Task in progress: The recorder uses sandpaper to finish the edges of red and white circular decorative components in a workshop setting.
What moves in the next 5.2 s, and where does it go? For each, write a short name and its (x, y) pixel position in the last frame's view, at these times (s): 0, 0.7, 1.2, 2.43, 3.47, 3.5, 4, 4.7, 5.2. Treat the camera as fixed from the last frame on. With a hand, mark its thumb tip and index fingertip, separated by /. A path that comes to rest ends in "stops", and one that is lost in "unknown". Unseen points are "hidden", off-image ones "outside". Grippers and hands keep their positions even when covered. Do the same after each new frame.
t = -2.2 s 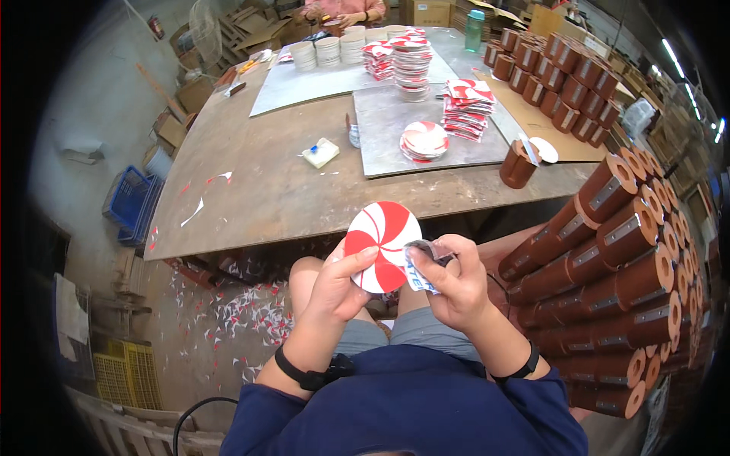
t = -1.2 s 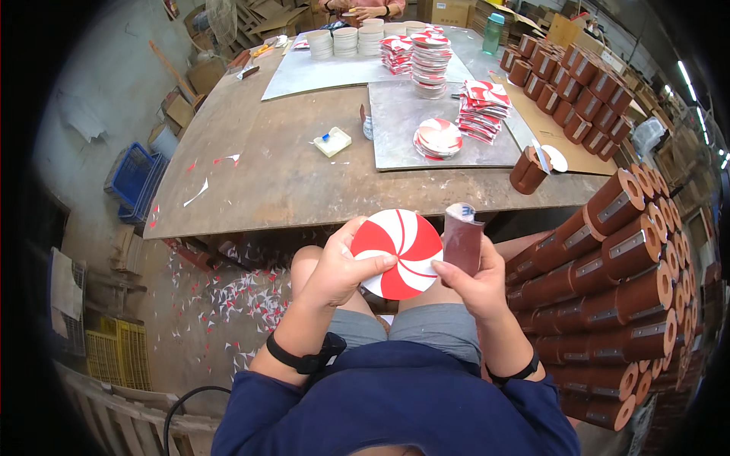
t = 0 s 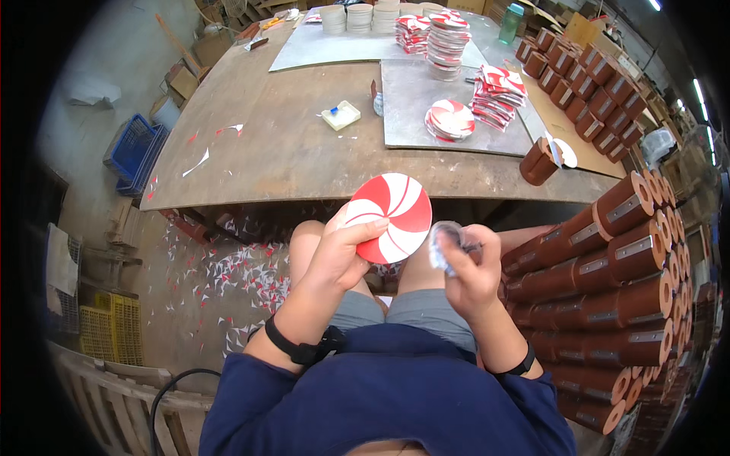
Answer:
red and white swirl disc: (388, 218) (387, 226) (380, 236) (386, 213) (388, 230) (387, 229) (376, 224) (381, 233) (368, 234)
folded piece of sandpaper: (449, 246) (454, 248) (454, 221) (418, 250) (428, 249) (431, 246) (440, 222) (432, 243) (446, 222)
left hand: (382, 225)/(384, 197) (381, 236)/(379, 198) (374, 243)/(375, 200) (381, 218)/(391, 202) (377, 234)/(393, 211) (378, 234)/(393, 211) (355, 231)/(386, 214) (372, 242)/(387, 209) (356, 239)/(379, 207)
right hand: (445, 254)/(436, 237) (446, 257)/(437, 242) (448, 239)/(443, 218) (434, 256)/(418, 238) (443, 252)/(427, 235) (439, 256)/(420, 240) (439, 245)/(428, 222) (439, 253)/(420, 239) (444, 243)/(434, 221)

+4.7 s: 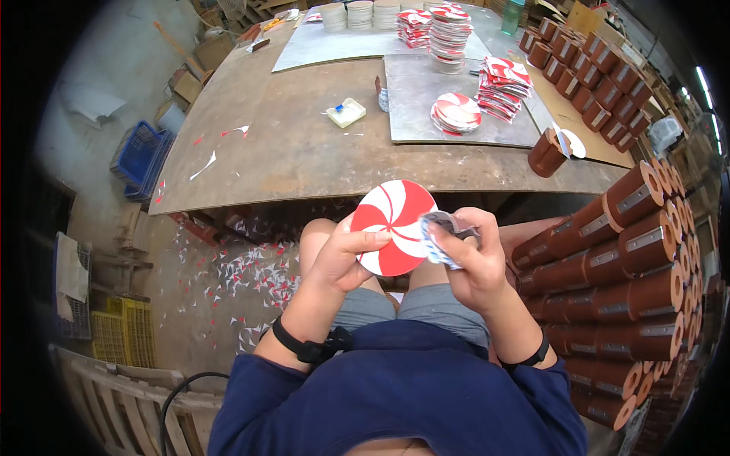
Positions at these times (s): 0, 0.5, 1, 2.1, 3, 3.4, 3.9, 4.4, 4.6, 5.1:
red and white swirl disc: (394, 228) (381, 228) (388, 225) (376, 212) (386, 219) (384, 222) (382, 224) (377, 215) (381, 215) (375, 203)
folded piece of sandpaper: (445, 237) (460, 216) (455, 209) (436, 226) (462, 217) (460, 221) (467, 215) (464, 212) (450, 201) (476, 216)
left hand: (385, 237)/(400, 204) (368, 234)/(391, 201) (378, 230)/(392, 200) (372, 217)/(380, 199) (379, 230)/(384, 197) (376, 231)/(382, 199) (373, 235)/(379, 201) (365, 225)/(379, 196) (375, 227)/(381, 191) (376, 219)/(369, 185)
right hand: (452, 248)/(433, 233) (458, 237)/(447, 215) (429, 237)/(434, 208) (442, 243)/(428, 222) (459, 236)/(448, 215) (459, 241)/(448, 220) (458, 239)/(451, 212) (455, 233)/(449, 211) (441, 233)/(432, 205) (451, 240)/(461, 215)

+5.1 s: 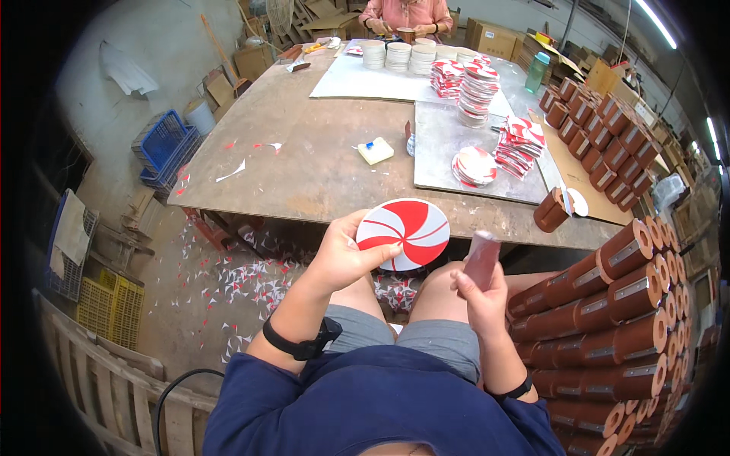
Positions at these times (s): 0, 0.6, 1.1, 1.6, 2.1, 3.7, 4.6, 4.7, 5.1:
red and white swirl disc: (403, 235) (451, 211) (461, 151) (477, 67) (459, 65) (448, 63) (448, 63) (448, 63) hidden
folded piece of sandpaper: (481, 259) (498, 217) (526, 209) (507, 214) (507, 216) (505, 198) (475, 215) (467, 217) (443, 233)
red and white swirl disc: (476, 163) (476, 163) (476, 163) (476, 163) (476, 163) (451, 192) (406, 205) stops
left hand: (399, 249)/(397, 219) (418, 248)/(415, 214) (436, 157)/(433, 159) (464, 75)/(464, 76) (464, 72)/(449, 67) (448, 217)/(422, 167) (398, 201)/(405, 191) stops
right hand: (457, 278)/(469, 257) (476, 224)/(489, 203) (507, 210)/(518, 205) (495, 221)/(509, 204) (495, 221)/(507, 208) (477, 204)/(491, 188) (461, 239)/(454, 211) (457, 240)/(447, 211) (450, 248)/(436, 220)

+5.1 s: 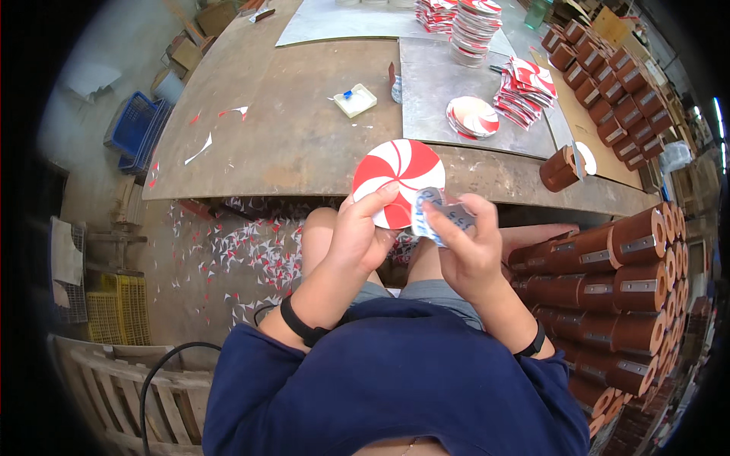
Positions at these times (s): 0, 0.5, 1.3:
folded piece of sandpaper: (440, 217) (462, 198) (476, 201)
red and white swirl disc: (398, 182) (393, 189) (395, 197)
right hand: (449, 231)/(433, 206) (455, 224)/(445, 199) (467, 225)/(454, 200)

